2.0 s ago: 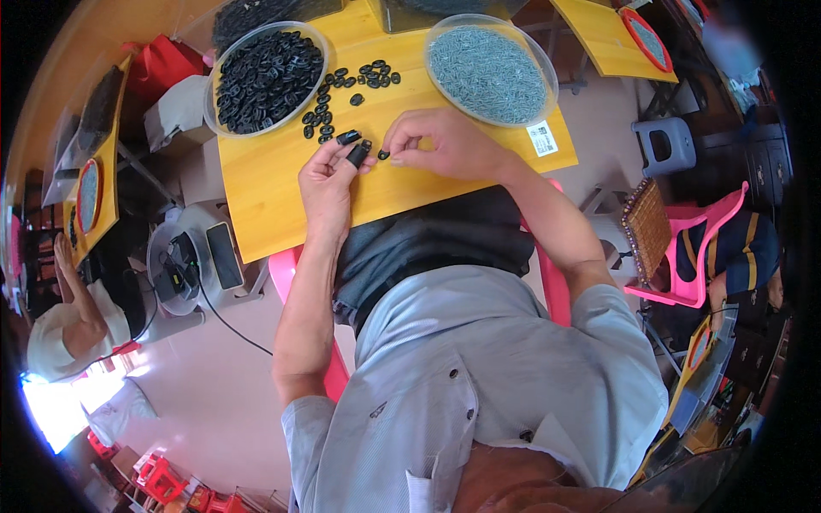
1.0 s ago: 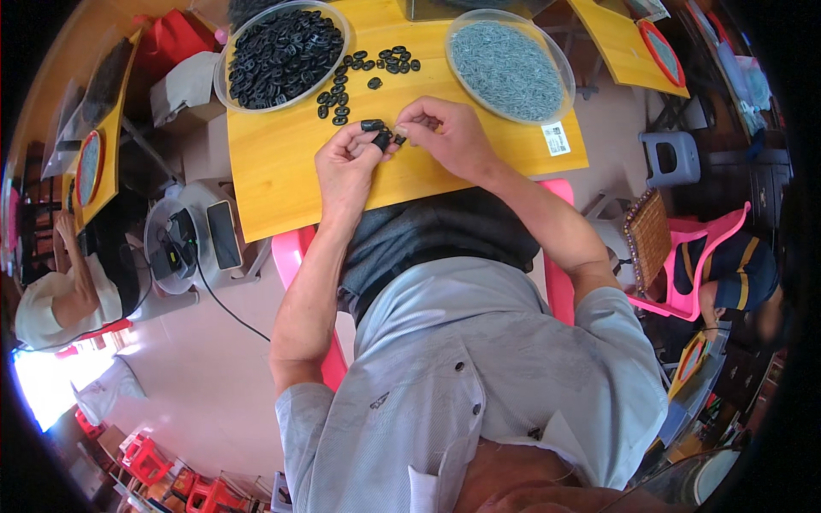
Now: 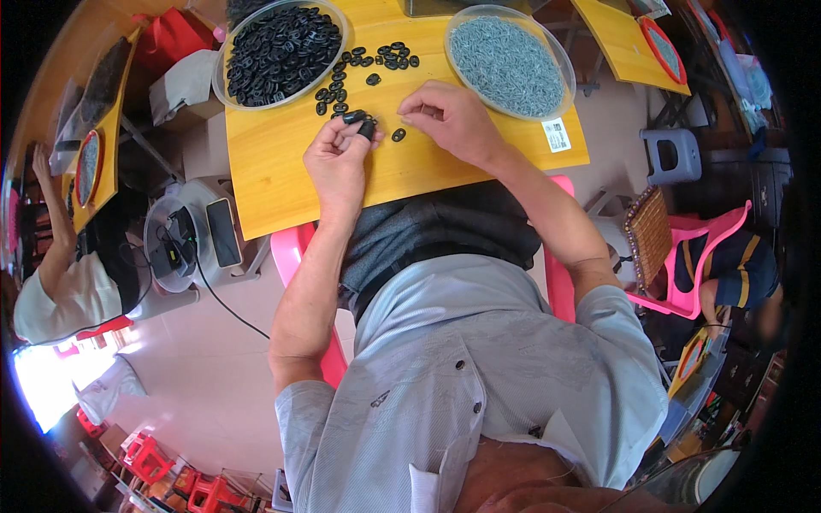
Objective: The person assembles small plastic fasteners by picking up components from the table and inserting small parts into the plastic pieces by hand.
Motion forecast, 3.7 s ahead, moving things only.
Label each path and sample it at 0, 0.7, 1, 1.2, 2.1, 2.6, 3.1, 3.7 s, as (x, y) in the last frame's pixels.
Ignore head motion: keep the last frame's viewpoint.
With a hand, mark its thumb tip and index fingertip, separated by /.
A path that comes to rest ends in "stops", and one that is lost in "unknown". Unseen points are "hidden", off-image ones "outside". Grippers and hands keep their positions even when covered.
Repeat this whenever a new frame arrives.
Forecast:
black oval plastic fastener base: (371, 123) (384, 129) (385, 128) (385, 127) (386, 127) (385, 127) (398, 134) (401, 142)
black oval plastic fastener cap: (398, 135) (403, 120) (400, 115) (397, 116) (391, 119) (391, 120) (397, 128) (401, 139)
left hand: (366, 129)/(363, 118) (374, 133)/(374, 122) (376, 133)/(376, 122) (380, 130)/(378, 122) (378, 133)/(378, 123) (381, 128)/(378, 121) (396, 143)/(390, 122) (395, 153)/(390, 141)
right hand: (409, 116)/(408, 112) (411, 122)/(406, 117) (408, 116)/(404, 110) (406, 118)/(402, 112) (403, 119)/(398, 115) (402, 120)/(397, 114) (407, 123)/(404, 117) (409, 138)/(411, 133)

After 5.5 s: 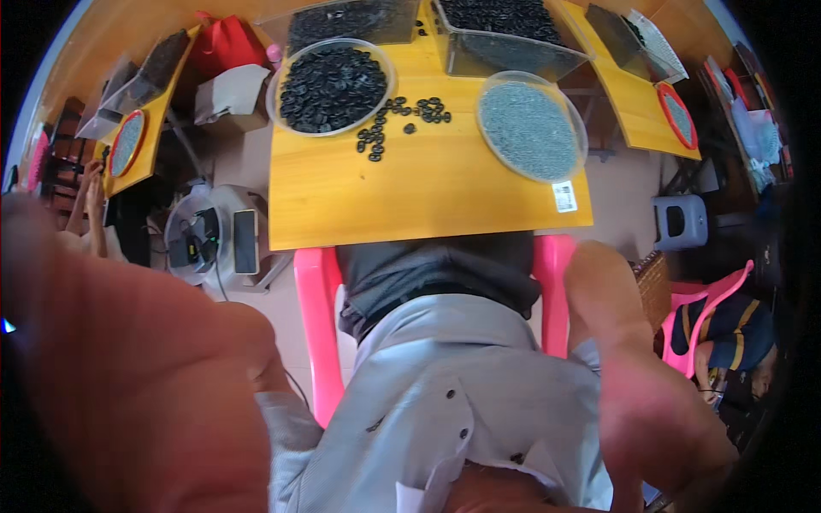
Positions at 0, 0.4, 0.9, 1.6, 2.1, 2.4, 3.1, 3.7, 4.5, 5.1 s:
black oval plastic fastener base: (409, 128) (409, 128) (409, 128) (409, 128) (409, 128) (422, 130) (423, 151) (419, 148) (425, 173) (435, 173)
black oval plastic fastener cap: hidden hidden hidden hidden hidden hidden (431, 139) (445, 149) stops
left hand: (152, 291)/(167, 204) (169, 416)/(129, 310) unknown

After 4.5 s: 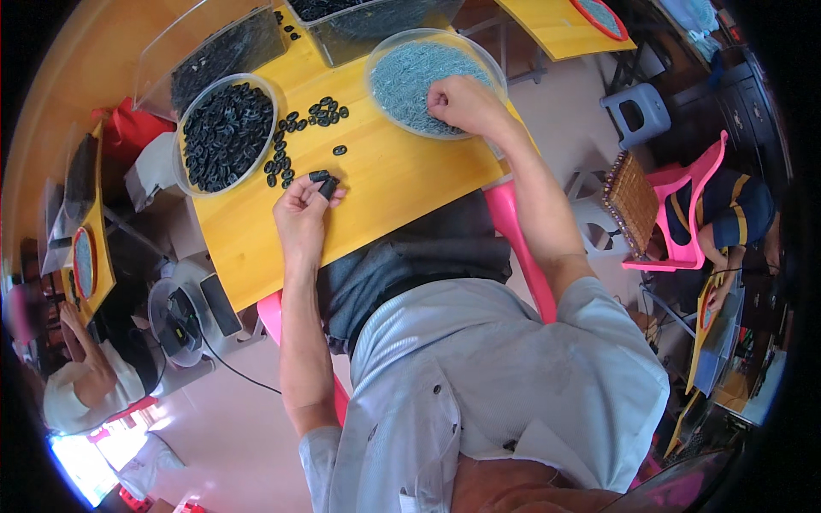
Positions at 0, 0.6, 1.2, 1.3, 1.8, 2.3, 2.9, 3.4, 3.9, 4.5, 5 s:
black oval plastic fastener base: (332, 182) (341, 178) (345, 178) (345, 178) (346, 178) (342, 176) (341, 177) (317, 175) (307, 175) (329, 176) (329, 176)
left hand: (325, 186)/(328, 178) (334, 183)/(333, 172) (340, 183)/(338, 173) (340, 182)/(339, 172) (341, 183)/(339, 174) (337, 179)/(337, 168) (337, 184)/(336, 169) (314, 183)/(308, 172) (306, 182)/(302, 170) (328, 185)/(323, 171) (325, 184)/(320, 171)
right hand: (437, 108)/(436, 104) (356, 168)/(354, 161) (360, 169)/(359, 164) (361, 170)/(359, 165) (359, 173)/(358, 168) (359, 168)/(359, 162) (356, 175)/(353, 166) (480, 493)/(432, 502) (341, 173)/(333, 172) (352, 160)/(349, 158) (349, 172)/(342, 166)

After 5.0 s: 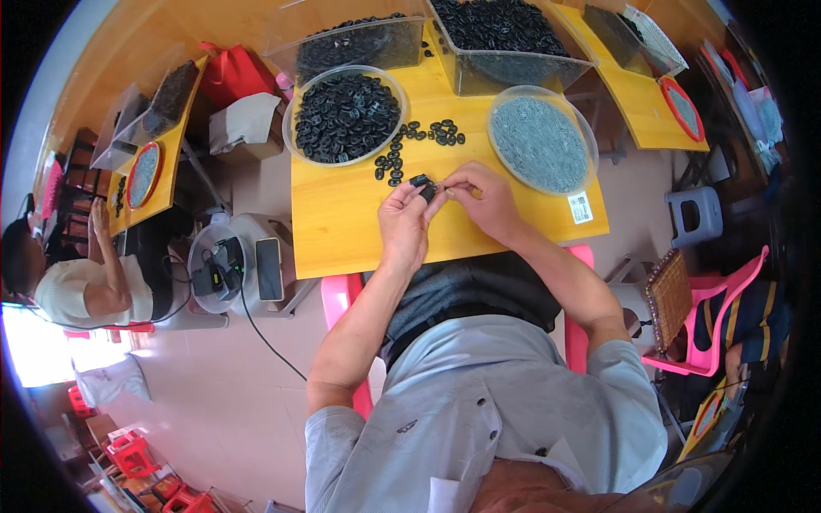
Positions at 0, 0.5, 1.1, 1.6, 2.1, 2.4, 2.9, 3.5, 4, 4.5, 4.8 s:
black oval plastic fastener base: (434, 189) (395, 175) (361, 168) (432, 191) (431, 190) (431, 189) (433, 189) (438, 190) (439, 191) (452, 199) (452, 203)
black oval plastic fastener cap: hidden hidden (408, 177) (442, 187) (441, 188) (448, 181) (448, 180) (444, 184) (444, 186) (452, 195) (453, 201)
left hand: (426, 194)/(425, 182) (394, 182)/(390, 170) (360, 174)/(353, 165) (426, 194)/(426, 183) (424, 195)/(422, 182) (424, 194)/(424, 182) (426, 196)/(427, 184) (430, 196)/(433, 185) (433, 195)/(434, 185) (446, 207)/(446, 188) (448, 212)/(449, 192)
right hand: (452, 192)/(448, 184) (467, 170)/(467, 165) (414, 180)/(417, 173) (447, 191)/(445, 180) (449, 191)/(444, 180) (455, 183)/(445, 178) (457, 182)/(445, 173) (455, 184)/(446, 178) (454, 187)/(446, 181) (460, 190)/(459, 186) (459, 196)/(461, 192)

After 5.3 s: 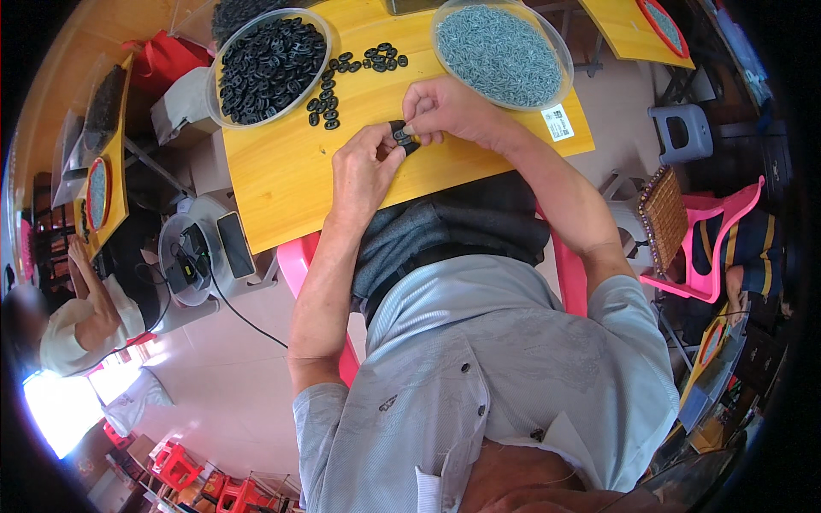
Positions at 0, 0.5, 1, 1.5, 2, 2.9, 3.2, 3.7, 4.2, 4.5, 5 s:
black oval plastic fastener base: hidden hidden hidden hidden hidden (378, 58) (372, 77) (372, 85) (379, 116) (377, 121) (374, 129)
left hand: (400, 147)/(395, 128) (396, 150)/(390, 143) (397, 149)/(390, 136) (414, 156)/(400, 157) (415, 152)/(406, 150) (408, 151)/(400, 150) (406, 148)/(398, 149) (372, 123)/(366, 115) (368, 124)/(372, 119) (372, 128)/(372, 122) (368, 133)/(371, 125)
right hand: (410, 130)/(412, 122) (410, 134)/(410, 128) (410, 134)/(412, 126) (317, 58)/(312, 53) (376, 52)/(371, 49) (391, 51)/(391, 49) (385, 67)/(387, 65) (386, 84)/(390, 83) (393, 115)/(389, 117) (389, 119)/(385, 118) (385, 124)/(384, 120)

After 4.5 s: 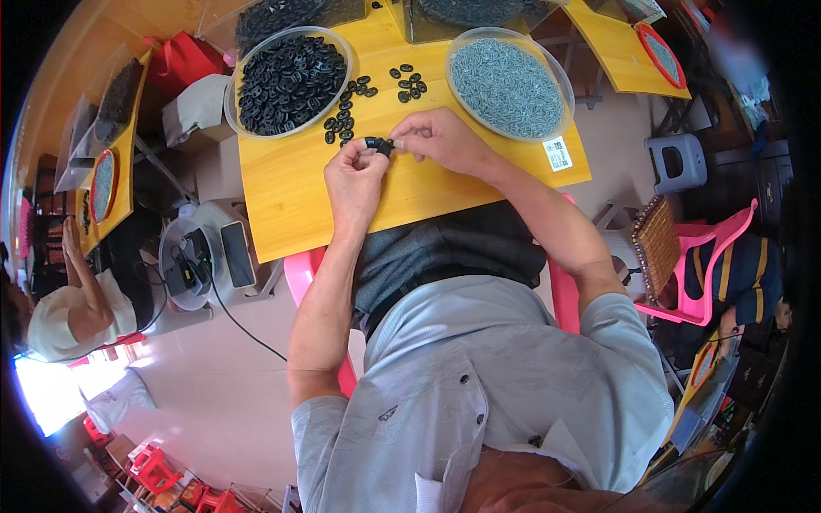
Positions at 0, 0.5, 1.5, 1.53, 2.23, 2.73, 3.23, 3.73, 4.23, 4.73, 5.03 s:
black oval plastic fastener base: (389, 145) (386, 152) (381, 150) (381, 150) (384, 150) (394, 146) (397, 148) (396, 149) (398, 151) (362, 139) (308, 136)
small metal spring: hidden hidden hidden hidden hidden (426, 126) (399, 143) (397, 144) (400, 146) hidden hidden
left hand: (383, 152)/(384, 146) (379, 156)/(383, 149) (375, 151)/(373, 139) (376, 151)/(375, 139) (377, 152)/(378, 141) (384, 153)/(386, 140) (391, 153)/(389, 141) (390, 154)/(390, 141) (393, 157)/(394, 146) (359, 148)/(355, 139) (304, 141)/(298, 134)
right hand: (401, 144)/(396, 143) (397, 149)/(396, 145) (478, 95)/(471, 87) (487, 96)/(480, 90) (491, 102)/(487, 99) (434, 122)/(431, 119) (409, 142)/(406, 141) (407, 141)/(405, 141) (407, 145)/(409, 143) (417, 116)/(418, 113) (387, 111)/(383, 109)

